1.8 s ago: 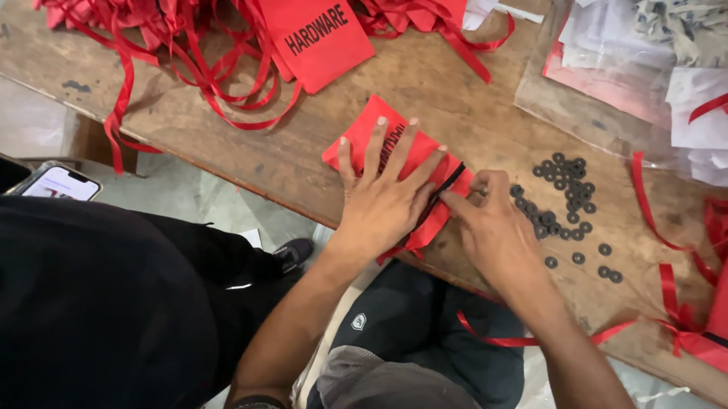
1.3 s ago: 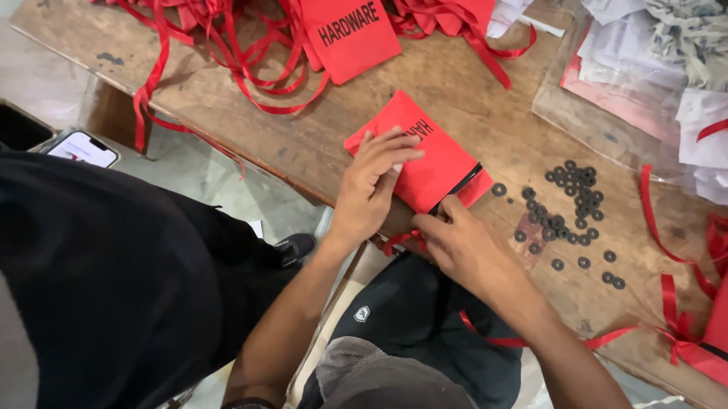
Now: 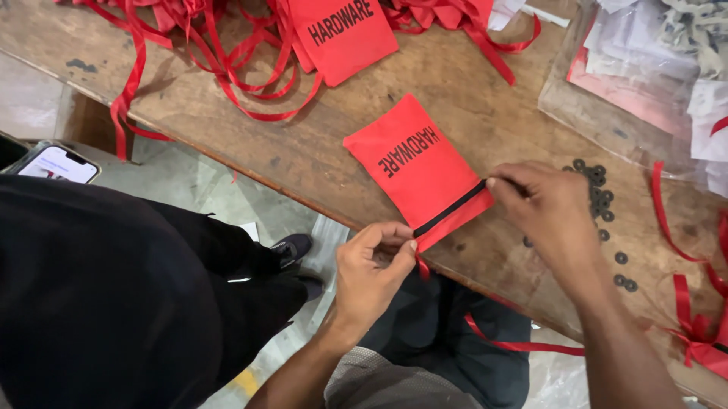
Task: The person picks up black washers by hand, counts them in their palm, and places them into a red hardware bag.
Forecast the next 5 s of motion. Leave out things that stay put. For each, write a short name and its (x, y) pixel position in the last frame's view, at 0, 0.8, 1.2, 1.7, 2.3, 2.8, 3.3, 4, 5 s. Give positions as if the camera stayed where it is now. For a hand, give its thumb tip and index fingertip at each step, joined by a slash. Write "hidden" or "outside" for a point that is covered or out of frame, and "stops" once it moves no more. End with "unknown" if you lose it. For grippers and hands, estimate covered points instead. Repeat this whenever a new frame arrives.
red hardware drawstring bag: (419, 170) (432, 155) outside outside outside outside outside stops
left hand: (413, 243)/(410, 234) (413, 271)/(398, 243) (424, 261)/(413, 235) (428, 243)/(427, 226) (434, 243)/(440, 233) (439, 244)/(446, 236) (434, 247)/(442, 237) (454, 241)/(459, 222) (437, 185)/(489, 190)
right hand: (499, 181)/(499, 167) (480, 194)/(484, 151) outside (725, 356)/outside (661, 278)/(669, 273) (707, 300)/(715, 297) outside/(724, 316) (582, 204)/(574, 188) (516, 232)/(513, 219)

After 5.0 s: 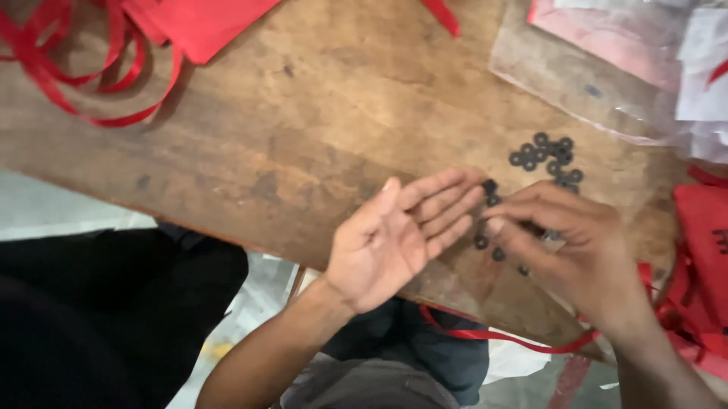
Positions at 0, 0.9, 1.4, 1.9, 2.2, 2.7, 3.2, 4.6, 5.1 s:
black washer: hidden hidden hidden hidden (466, 236) (442, 228) stops
left hand: (390, 178)/(463, 172) (369, 171)/(458, 177) (371, 170)/(459, 176) (373, 173)/(460, 179) (368, 172)/(459, 176) (362, 171)/(455, 174) stops
right hand: (497, 226)/(494, 207) (568, 178)/(568, 154) (535, 168)/(524, 145) (539, 168)/(546, 154) (479, 240)/(480, 221) (553, 202)/(554, 178) (548, 179)/(543, 155) (554, 156)/(554, 132) (531, 176)/(530, 168)

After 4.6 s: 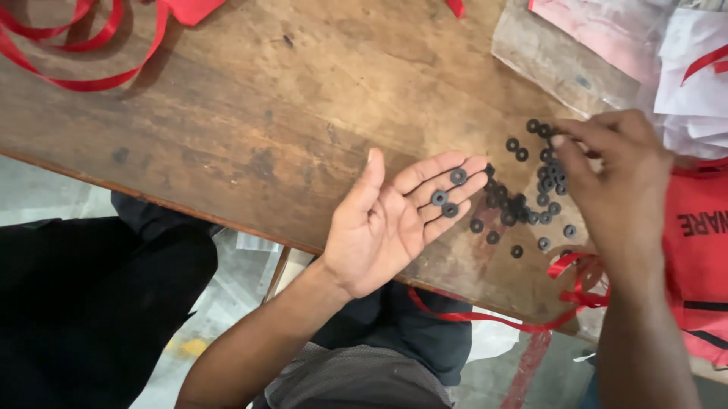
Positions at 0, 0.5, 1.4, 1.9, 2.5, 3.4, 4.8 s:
left hand: (371, 148)/(461, 156) (372, 147)/(464, 154) (367, 148)/(464, 156) (368, 148)/(461, 156) (369, 148)/(460, 155) (347, 145)/(457, 150) (331, 145)/(453, 148)
right hand: (561, 143)/(563, 119) (540, 162)/(539, 154) (528, 189)/(528, 178) (565, 166)/(567, 147) (560, 165)/(560, 153) (425, 244)/(423, 226) (547, 150)/(554, 141)

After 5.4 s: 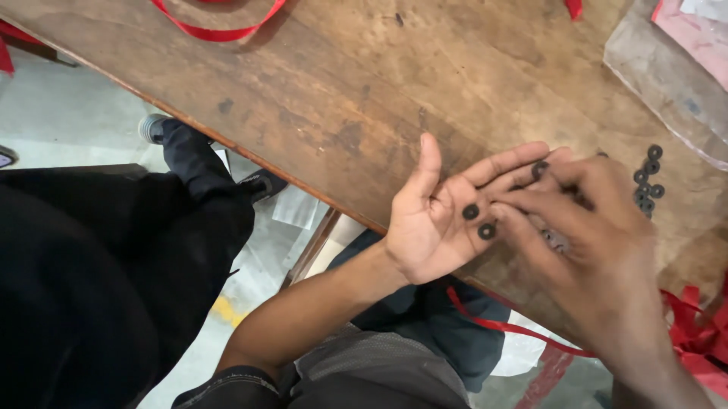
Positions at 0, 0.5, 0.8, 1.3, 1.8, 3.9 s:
right hand: (507, 222)/(509, 197) (503, 274)/(490, 234) (494, 272)/(479, 218) (514, 257)/(508, 201) (540, 234)/(542, 173) (542, 125)/(499, 113)

